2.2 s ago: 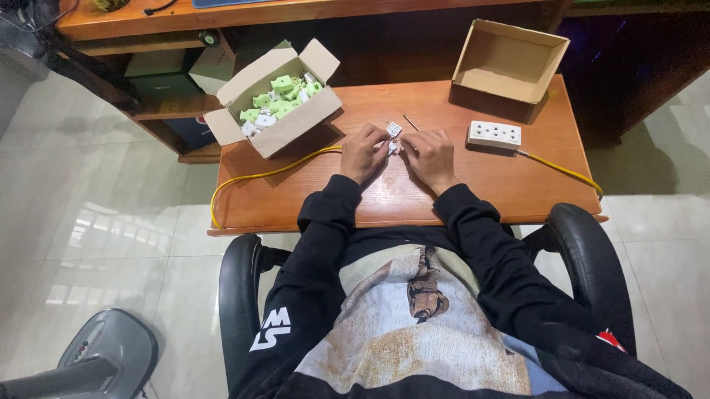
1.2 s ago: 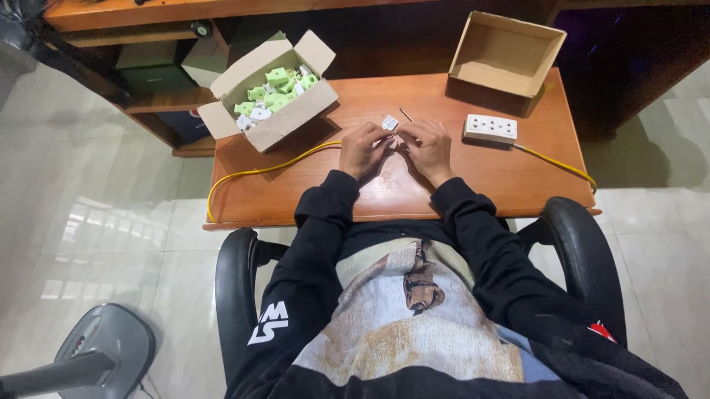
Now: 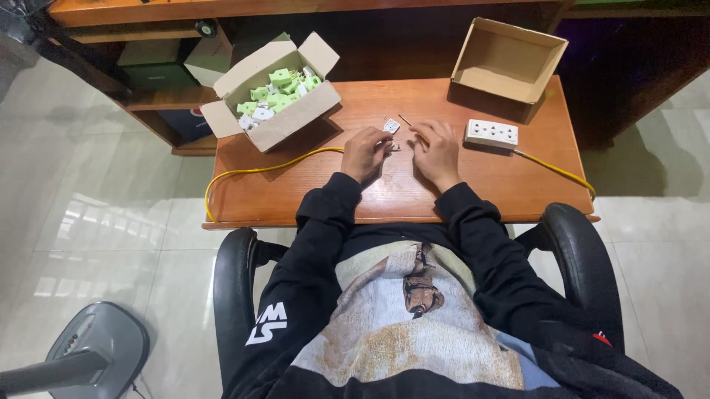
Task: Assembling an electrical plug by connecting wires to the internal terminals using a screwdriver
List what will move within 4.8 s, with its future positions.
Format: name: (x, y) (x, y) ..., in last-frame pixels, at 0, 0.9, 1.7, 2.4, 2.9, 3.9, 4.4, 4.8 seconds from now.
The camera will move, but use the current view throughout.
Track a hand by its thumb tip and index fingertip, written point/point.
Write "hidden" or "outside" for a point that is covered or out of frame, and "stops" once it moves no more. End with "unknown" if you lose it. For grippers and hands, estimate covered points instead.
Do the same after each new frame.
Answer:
screwdriver with yellow and red handle: (413, 127) (424, 129) (402, 121) (396, 125) (391, 127) (384, 129) stops
right hand: (410, 140)/(408, 131) (424, 131)/(426, 127) (395, 119)/(409, 117) (395, 120)/(404, 123) (391, 126)/(401, 128) (381, 130)/(386, 116) stops

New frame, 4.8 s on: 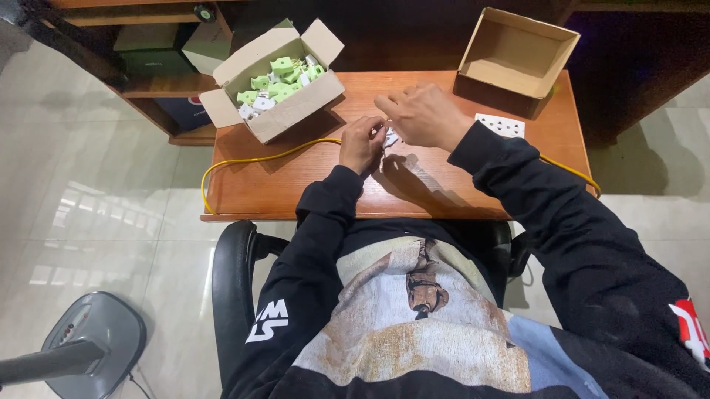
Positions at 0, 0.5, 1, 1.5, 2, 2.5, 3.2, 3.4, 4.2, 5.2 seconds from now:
screwdriver with yellow and red handle: (387, 120) hidden hidden hidden (383, 125) (399, 110) (423, 87) (404, 115) (396, 118) (422, 119)
left hand: (386, 129)/(385, 125) (385, 128)/(383, 126) (384, 131)/(383, 132) (382, 130)/(378, 132) (382, 130)/(380, 131) (378, 130)/(375, 133) (373, 124)/(373, 103) (376, 124)/(374, 104) (375, 122)/(375, 118) (383, 123)/(382, 114)
right hand: (387, 123)/(393, 108) (388, 124)/(387, 117) (385, 128)/(387, 122) (384, 131)/(390, 124) (383, 128)/(389, 116) (375, 130)/(383, 121) (409, 87)/(422, 99) (394, 119)/(395, 118) (384, 122)/(379, 114) (394, 126)/(394, 117)

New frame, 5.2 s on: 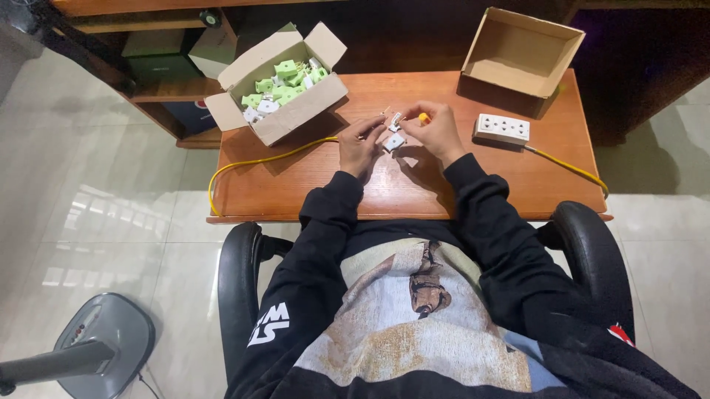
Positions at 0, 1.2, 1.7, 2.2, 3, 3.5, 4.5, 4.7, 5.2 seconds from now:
screwdriver with yellow and red handle: (426, 119) (420, 130) (422, 130) (422, 130) (419, 134) (422, 129) (398, 118) (392, 122) (388, 122)
left hand: (387, 124)/(385, 115) (398, 131)/(397, 125) (399, 132)/(396, 125) (402, 132)/(397, 117) (400, 136)/(399, 130) (397, 140)/(396, 136) (392, 136)/(391, 132) stops
right hand: (398, 126)/(398, 117) (400, 132)/(396, 120) (397, 130)/(396, 124) (398, 130)/(397, 122) (400, 133)/(398, 128) (407, 133)/(402, 118) (392, 122)/(397, 112) (390, 123)/(396, 115) (384, 125)/(391, 108)

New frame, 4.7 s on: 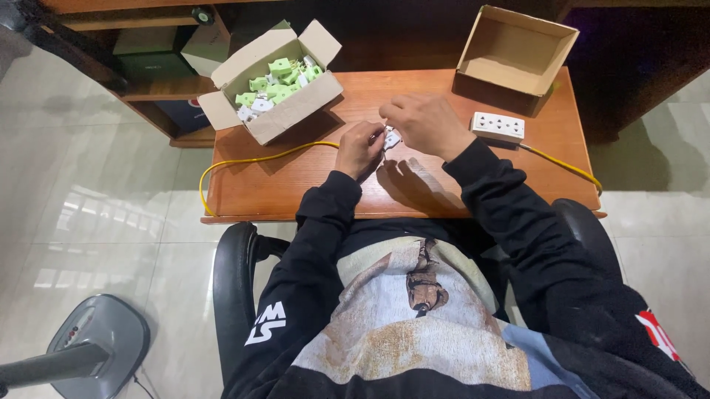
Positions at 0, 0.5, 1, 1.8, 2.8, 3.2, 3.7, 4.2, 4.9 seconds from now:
right hand: (385, 121)/(390, 114) (379, 123)/(386, 106) (381, 124)/(383, 108) (374, 124)/(379, 103) (371, 126)/(380, 108) (373, 127)/(377, 110) (374, 130)/(377, 121) stops

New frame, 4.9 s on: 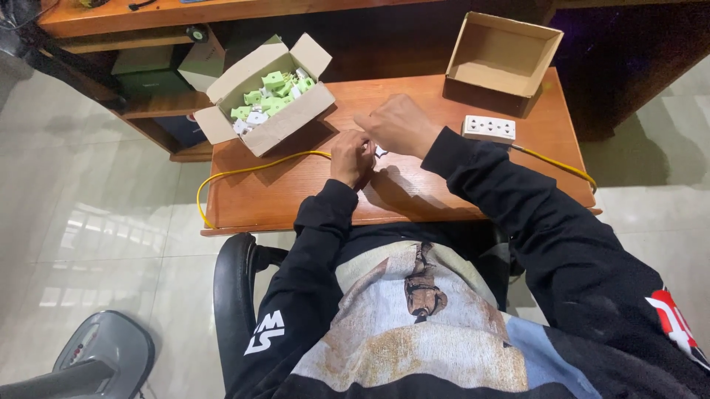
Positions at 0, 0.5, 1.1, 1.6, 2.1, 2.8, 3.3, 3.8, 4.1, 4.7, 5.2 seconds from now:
screwdriver with yellow and red handle: hidden hidden (370, 118) (404, 121) (393, 117) stops
left hand: (372, 139)/(370, 141) (371, 139)/(368, 143) (366, 136)/(367, 133) (376, 138)/(378, 112) (379, 143)/(381, 120) (379, 143)/(381, 127) (379, 144)/(382, 140) (380, 148)/(381, 141) (378, 149)/(380, 142) (378, 150)/(377, 146) (378, 151)/(377, 147)
right hand: (366, 135)/(371, 126) (363, 137)/(366, 127) (370, 126)/(372, 110) (408, 131)/(406, 119) (388, 140)/(385, 140) (386, 133)/(381, 135) (388, 131)/(382, 139) (389, 132)/(383, 141) (390, 133)/(384, 140) (393, 137)/(386, 146) (382, 132)/(384, 132)

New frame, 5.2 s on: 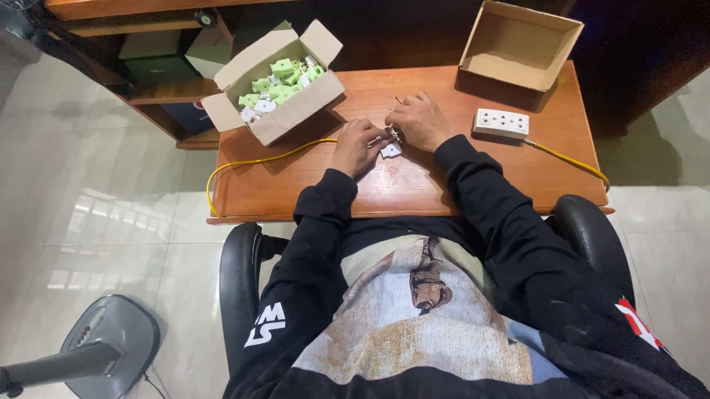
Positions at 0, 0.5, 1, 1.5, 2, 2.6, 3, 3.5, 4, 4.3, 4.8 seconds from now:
white plug housing base: (394, 134) (395, 136) (391, 135) (388, 130) (389, 129) (395, 129) (394, 129) (395, 129) (392, 131) (394, 133) (380, 120)
white plug housing cover: (390, 151) (390, 151) (390, 151) (390, 151) (391, 149) (391, 123) (389, 123) (391, 123) (393, 127) (394, 131) (382, 117)
left hand: (386, 143)/(386, 139) (386, 144)/(386, 139) (385, 145)/(383, 140) (384, 137)/(381, 133) (392, 158)/(384, 146) (389, 132)/(382, 126) (386, 132)/(380, 126) (385, 134)/(381, 129) (386, 139)/(382, 130) (389, 143)/(390, 129) (382, 128)/(380, 116)
right hand: (391, 124)/(393, 124) (394, 124)/(395, 131) (398, 129)/(395, 131) (396, 129)/(398, 130) (398, 126)/(400, 129) (402, 126)/(401, 126) (399, 128)/(398, 126) (402, 128)/(398, 123) (395, 134)/(397, 124) (394, 137)/(396, 127) (396, 142)/(399, 139)

